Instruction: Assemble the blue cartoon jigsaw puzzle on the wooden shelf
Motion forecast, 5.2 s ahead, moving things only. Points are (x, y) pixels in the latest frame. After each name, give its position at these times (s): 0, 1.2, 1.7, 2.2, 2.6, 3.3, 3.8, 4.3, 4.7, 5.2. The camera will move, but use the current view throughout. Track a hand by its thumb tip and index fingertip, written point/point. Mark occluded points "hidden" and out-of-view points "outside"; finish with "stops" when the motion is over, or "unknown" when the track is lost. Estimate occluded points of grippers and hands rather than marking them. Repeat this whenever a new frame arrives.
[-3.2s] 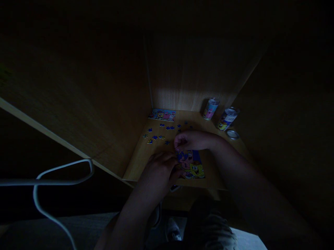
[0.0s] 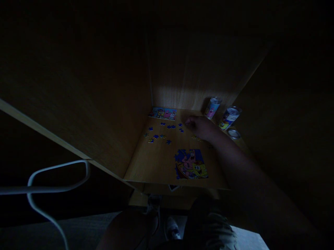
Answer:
partly assembled cartoon jigsaw puzzle: (190, 164) (190, 164) (190, 164) (190, 164) (191, 164) (199, 163) stops
blue jigsaw piece: (182, 131) (182, 131) (182, 131) (182, 131) (181, 133) (193, 133) hidden hidden hidden hidden
blue jigsaw piece: (169, 126) (169, 126) (173, 133) (175, 135) stops
right hand: (187, 126)/(185, 126) (184, 128)/(180, 126) (176, 136)/(170, 134) (187, 130)/(184, 132) (183, 135)/(182, 135) (190, 132)/(189, 132) (183, 128)/(178, 124) (178, 138)/(175, 138) (172, 139)/(167, 136) (170, 135)/(168, 133)

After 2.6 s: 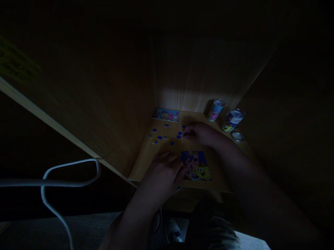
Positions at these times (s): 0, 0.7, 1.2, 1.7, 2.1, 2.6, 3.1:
partly assembled cartoon jigsaw puzzle: (194, 165) (202, 165) stops
blue jigsaw piece: (185, 135) (195, 135) hidden hidden hidden hidden hidden
blue jigsaw piece: (166, 125) (166, 125) (166, 125) (166, 125) (166, 125) (167, 124) (171, 133)
left hand: (186, 170)/(184, 174) (193, 171)/(195, 167) (193, 171)/(195, 168) stops
right hand: (186, 137)/(185, 137) (194, 134)/(192, 134) (186, 129)/(182, 126) (181, 139)/(178, 139) (175, 140)/(170, 137) (173, 136)/(171, 134) (179, 129)/(177, 131)

